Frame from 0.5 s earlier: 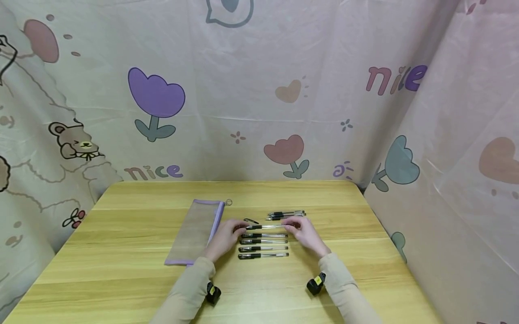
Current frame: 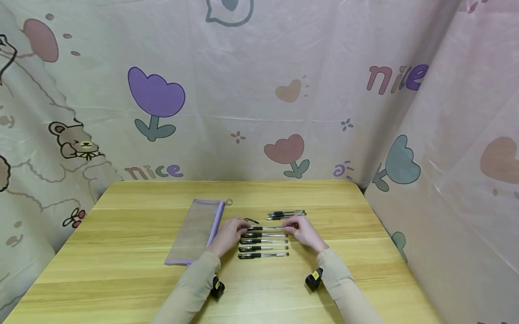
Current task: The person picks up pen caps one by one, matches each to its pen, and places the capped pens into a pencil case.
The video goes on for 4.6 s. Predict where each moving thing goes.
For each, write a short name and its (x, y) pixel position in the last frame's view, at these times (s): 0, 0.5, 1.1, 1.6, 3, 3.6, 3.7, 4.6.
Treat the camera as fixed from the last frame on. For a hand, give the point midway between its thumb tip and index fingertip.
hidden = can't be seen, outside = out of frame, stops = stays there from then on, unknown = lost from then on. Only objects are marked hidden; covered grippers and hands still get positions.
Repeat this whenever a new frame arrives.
right hand: (278, 230) (278, 229) (278, 229) (278, 231) (283, 226) (287, 219) stops

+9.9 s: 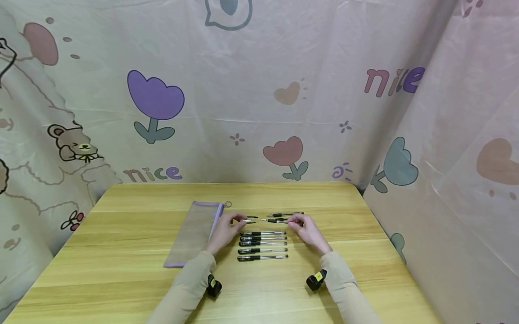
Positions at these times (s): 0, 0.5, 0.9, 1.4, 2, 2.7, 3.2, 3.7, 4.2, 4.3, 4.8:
clear pen with black grip: (281, 222) (279, 222) (277, 222) (275, 223) (275, 223) (271, 224) stops
right hand: (283, 226) (280, 225) (279, 225) (277, 226) (278, 225) (273, 225) stops

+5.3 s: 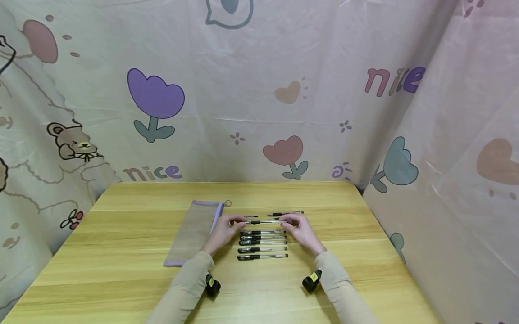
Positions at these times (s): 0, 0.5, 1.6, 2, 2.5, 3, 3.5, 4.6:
right hand: (275, 225) (277, 226) (276, 228) (279, 226) (287, 217) stops

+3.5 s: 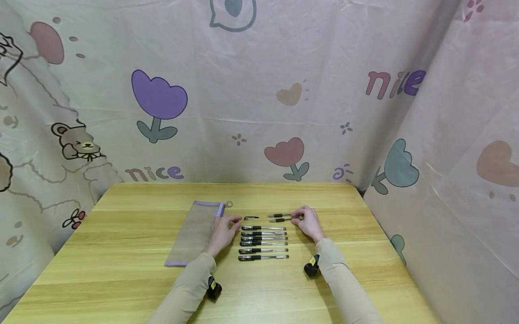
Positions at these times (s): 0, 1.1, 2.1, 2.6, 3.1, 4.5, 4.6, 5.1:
left hand: (236, 223) (235, 223) (237, 218) (242, 214) (246, 215) (246, 220) (246, 220) (241, 216)

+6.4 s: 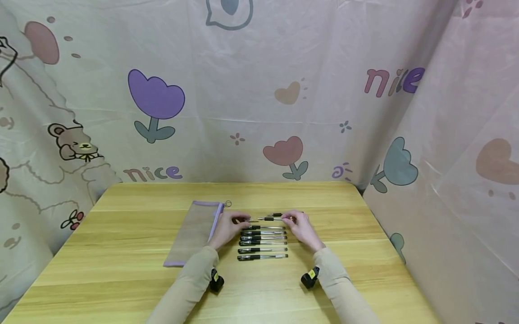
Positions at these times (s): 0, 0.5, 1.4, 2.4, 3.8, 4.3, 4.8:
clear pen with black grip: (278, 219) (276, 219) (275, 220) (271, 221) (268, 219) (263, 217) (264, 218)

